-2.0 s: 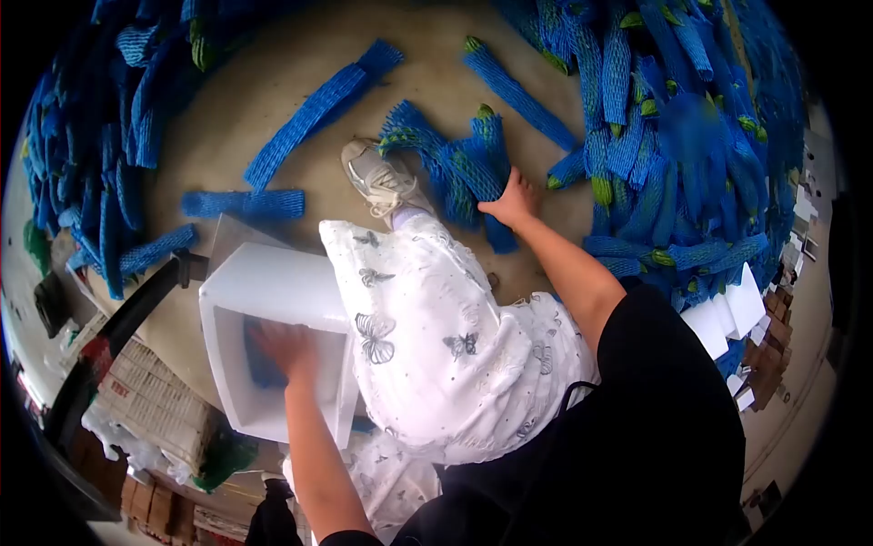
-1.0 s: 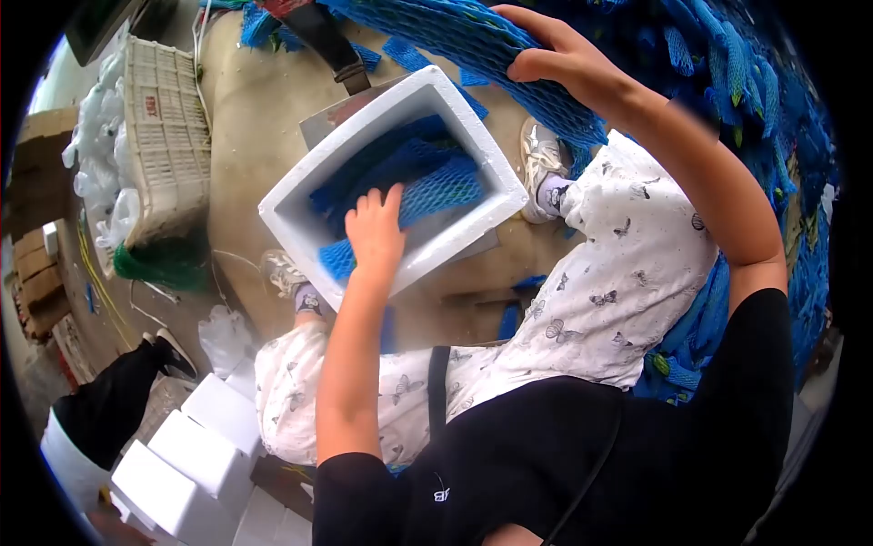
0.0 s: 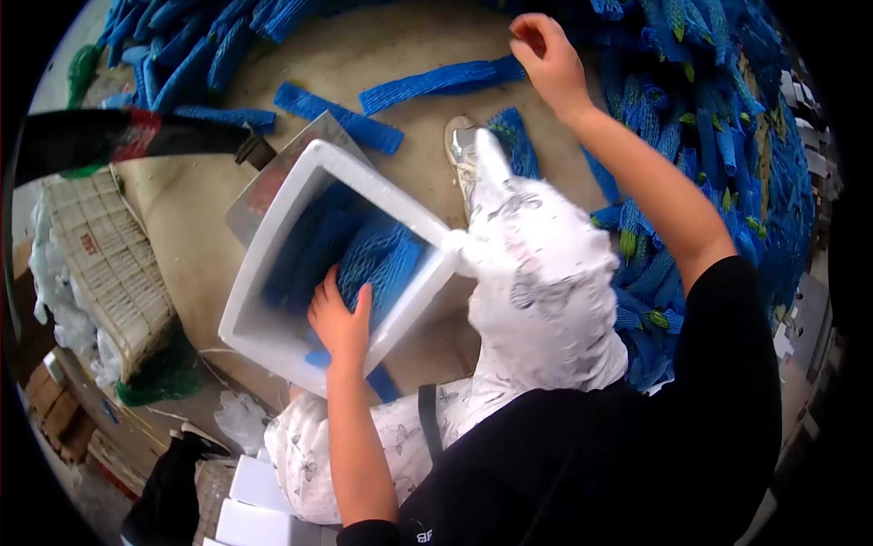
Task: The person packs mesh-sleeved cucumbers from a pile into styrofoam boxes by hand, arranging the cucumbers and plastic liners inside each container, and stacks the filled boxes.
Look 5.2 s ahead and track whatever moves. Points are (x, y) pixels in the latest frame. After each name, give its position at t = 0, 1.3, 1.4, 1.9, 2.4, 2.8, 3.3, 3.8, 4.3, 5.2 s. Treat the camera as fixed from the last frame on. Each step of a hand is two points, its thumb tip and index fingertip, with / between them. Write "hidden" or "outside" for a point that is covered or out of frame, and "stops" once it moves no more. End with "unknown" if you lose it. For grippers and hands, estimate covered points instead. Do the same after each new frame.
cucumber in blue mesh sleeve: (514, 141) (311, 288) (312, 275) (312, 259) hidden hidden hidden hidden hidden hidden
cucumber in blue mesh sleeve: (600, 175) hidden hidden hidden (592, 140) (548, 171) (543, 177) stops
cucumber in blue mesh sleeve: hidden hidden hidden hidden (664, 154) (664, 154) (648, 151) (567, 201) stops
cucumber in blue mesh sleeve: hidden hidden hidden hidden hidden hidden hidden (640, 141) (615, 203) (586, 227)
left hand: (367, 288)/(334, 268) (339, 327)/(311, 322) (312, 322)/(273, 313) (328, 283)/(316, 282) (336, 265)/(318, 260) (329, 268)/(303, 253) (337, 275)/(317, 262) (338, 276)/(316, 266) (349, 270)/(324, 261) (341, 260)/(313, 253)
right hand: (515, 41)/(515, 26) (323, 285)/(298, 263) (305, 291)/(299, 260) (335, 251)/(302, 221) (591, 158)/(611, 144) (532, 193)/(548, 186) (623, 172)/(643, 176) (610, 155)/(633, 164) (610, 202)/(621, 204) (657, 254)/(675, 251)

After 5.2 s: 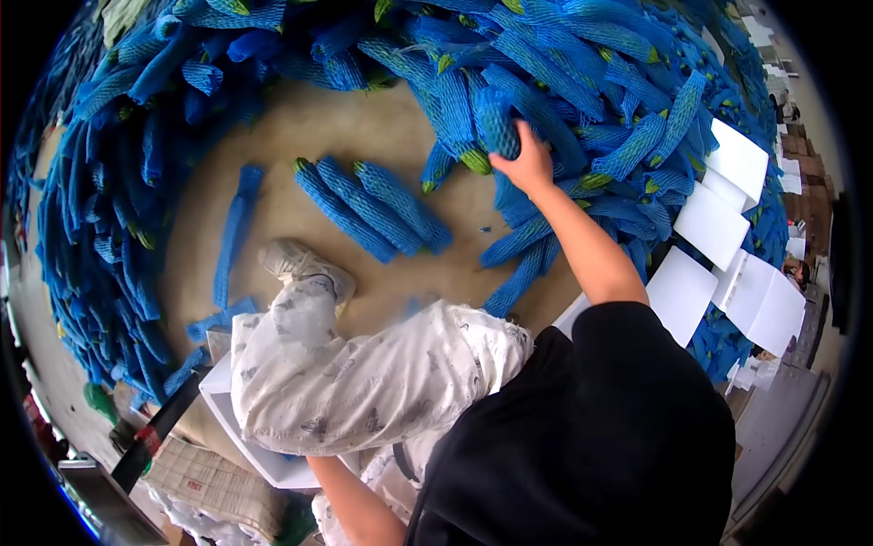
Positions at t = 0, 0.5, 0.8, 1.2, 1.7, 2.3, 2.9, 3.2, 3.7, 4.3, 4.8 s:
cucumber in blue mesh sleeve: (404, 205) (404, 205) (404, 205) (404, 205) (404, 205) (404, 205) (404, 205) (404, 205) (404, 205) (385, 219) (184, 457)
cucumber in blue mesh sleeve: (496, 126) (317, 208) hidden hidden hidden hidden hidden hidden (318, 207) (370, 193) (220, 453)
cucumber in blue mesh sleeve: hidden (493, 128) (136, 289) (268, 430) (262, 433) (271, 430) (272, 434) (276, 448) hidden hidden hidden
left hand: (283, 402)/(274, 406) (285, 408)/(277, 413) (293, 420)/(279, 424) (300, 436)/(287, 438) (299, 452)/(281, 453) (305, 450)/(291, 453) (305, 456)/(290, 455) (256, 395)/(247, 397) (290, 399)/(257, 399) (297, 393)/(256, 392) (235, 484)/(202, 495)
right hand: (488, 154)/(509, 123) (497, 152)/(486, 134) (209, 265)/(149, 242) (287, 434)/(272, 433) (263, 402)/(246, 396) (264, 392)/(263, 386) (263, 395)/(262, 390) (146, 364)/(135, 367) (334, 209)/(312, 187) (365, 225)/(380, 206) (222, 437)/(192, 439)

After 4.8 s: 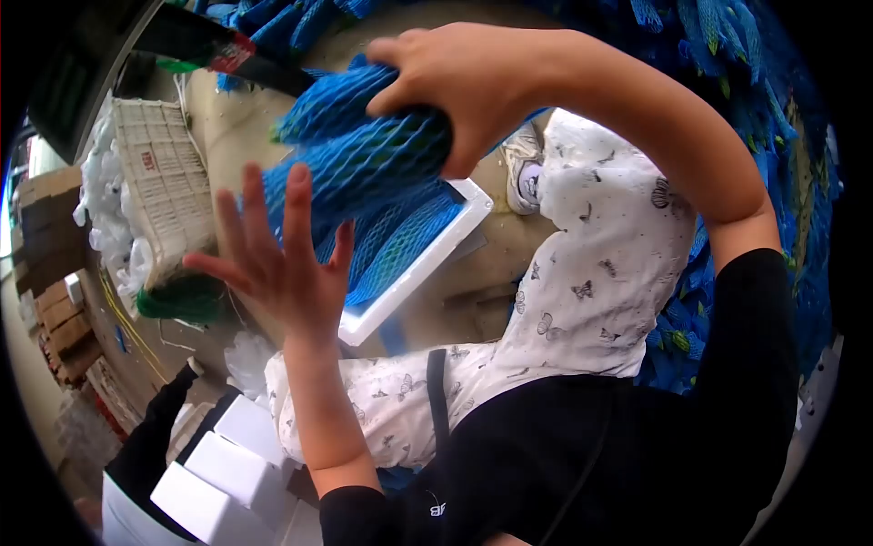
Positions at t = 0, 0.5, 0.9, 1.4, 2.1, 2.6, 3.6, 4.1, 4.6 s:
cucumber in blue mesh sleeve: hidden hidden hidden (584, 160) (385, 239) (331, 242) (405, 217) (352, 299) (531, 237)
cucumber in blue mesh sleeve: (638, 158) (638, 158) (638, 158) (638, 158) (638, 158) (638, 158) (638, 158) (654, 195) (449, 231)
cucumber in blue mesh sleeve: (334, 106) (326, 221) (336, 206) (340, 193) stops
cucumber in blue mesh sleeve: (357, 167) (369, 231) (383, 223) (363, 224) stops
left hand: (331, 217)/(301, 169) (371, 260)/(344, 228) (373, 250)/(336, 202) (358, 241)/(340, 200) (343, 258)/(334, 210) (213, 304)/(219, 314) (398, 257)/(383, 223) (391, 317)/(326, 294) (516, 283)/(504, 247)
right hand: (450, 166)/(384, 112) (332, 224)/(319, 242) (366, 183)/(351, 196) (558, 193)/(587, 182) (405, 247)/(371, 231) (365, 283)/(356, 276) (641, 217)/(653, 214) (610, 209)/(610, 208) (487, 226)/(429, 187)

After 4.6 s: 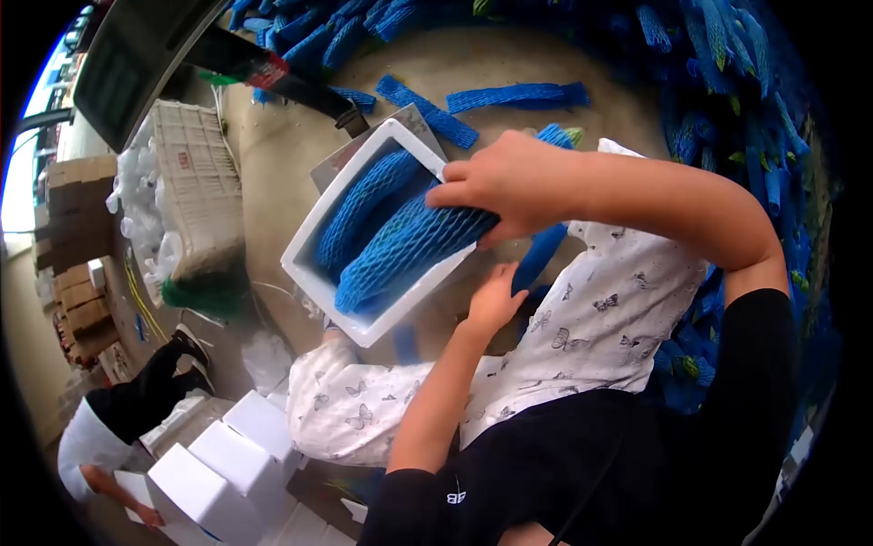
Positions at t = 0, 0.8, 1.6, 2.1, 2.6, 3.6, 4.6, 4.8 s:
white styrofoam box: (379, 229) (379, 229) (379, 229) (379, 229) (379, 229) (357, 239) (192, 518) (193, 524)
cucumber in blue mesh sleeve: (540, 254) (463, 291) (463, 291) (463, 291) (463, 291) (463, 291) hidden hidden
cucumber in blue mesh sleeve: (436, 229) (366, 264) (370, 264) (383, 272) (382, 269) (373, 281) hidden hidden
left hand: (525, 298)/(514, 262) (304, 308)/(298, 310) (326, 284)/(294, 267) (329, 277)/(310, 264) (330, 277)/(305, 265) (319, 306)/(307, 300) outside outside
right hand: (486, 235)/(434, 198) (421, 296)/(419, 290) (424, 249)/(390, 238) (413, 267)/(390, 244) (424, 255)/(401, 234) (431, 200)/(439, 182) (141, 545)/(137, 524) outside/(135, 531)

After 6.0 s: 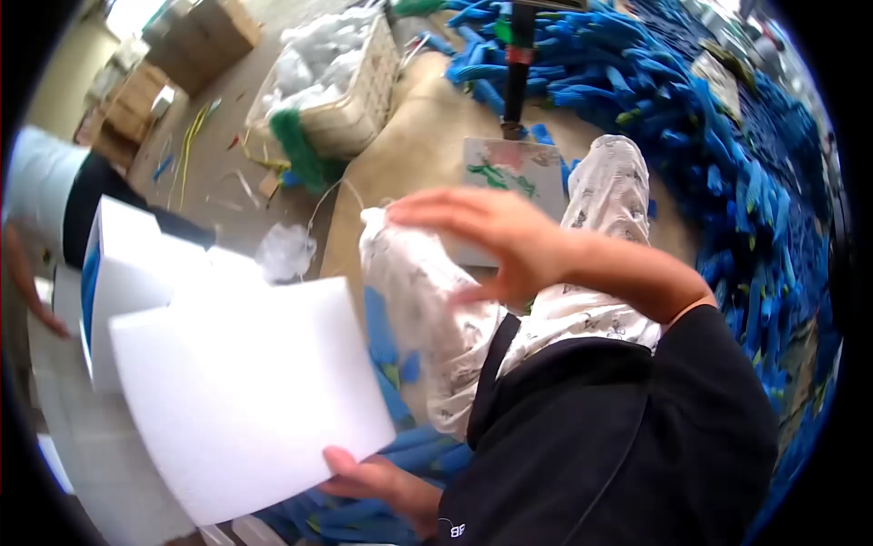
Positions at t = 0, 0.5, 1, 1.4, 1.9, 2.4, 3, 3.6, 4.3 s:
white styrofoam box: (252, 396) (523, 187) (547, 238) (554, 255) (529, 111) (543, 209) (530, 216) stops
bottle wrapped in white plastic: hidden hidden (317, 93) (302, 74) (427, 63) (542, 233) (549, 232) stops
cucumber in blue mesh sleeve: hidden hidden hidden hidden hidden hidden hidden (703, 236) (561, 178)
cucumber in blue mesh sleeve: hidden hidden hidden hidden hidden hidden hidden (705, 229) (571, 181)
left hand: (321, 451)/(289, 432) (550, 242)/(564, 220) (306, 91)/(308, 76) (310, 84)/(296, 68) (411, 51)/(373, 43) (527, 271)/(532, 248) (501, 271)/(523, 246) (515, 262)/(531, 243) (535, 201)/(538, 166)
right hand: (445, 306)/(393, 222) (590, 183)/(597, 174) (605, 200)/(616, 198) (611, 213)/(627, 214) (535, 112)/(552, 67) (568, 232)/(552, 215) (738, 198)/(747, 183) (690, 261)/(703, 253) (593, 194)/(570, 189)

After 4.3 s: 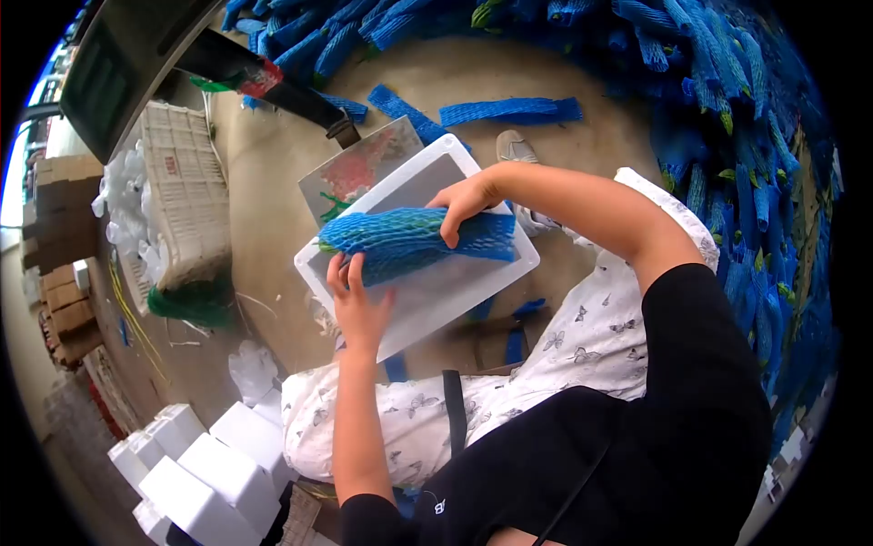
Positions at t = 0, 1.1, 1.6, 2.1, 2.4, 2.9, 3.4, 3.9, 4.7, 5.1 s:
cucumber in blue mesh sleeve: (402, 248) (406, 220) (393, 213) (392, 208) (386, 220) stops
cucumber in blue mesh sleeve: (423, 229) (469, 243) (475, 245) (471, 248) (447, 220) (421, 228) (426, 220) stops
cucumber in blue mesh sleeve: hidden hidden hidden hidden hidden hidden hidden (679, 17) (637, 158) (637, 158)
left hand: (391, 285)/(364, 253) (420, 236)/(432, 203) (446, 203)/(450, 192) (436, 195)/(432, 187) (416, 270)/(411, 258) (397, 258)/(387, 251) (437, 250)/(431, 239) (433, 257)/(428, 251) (440, 262)/(428, 247) (433, 253)/(426, 247)
right hand: (459, 244)/(432, 226) (511, 274)/(500, 241) (511, 275)/(501, 242) (515, 267)/(504, 240) (490, 236)/(466, 200) (447, 252)/(445, 242) (537, 105)/(524, 97) (671, 29)/(691, 37) (691, 69)/(702, 51) (691, 66)/(708, 63)

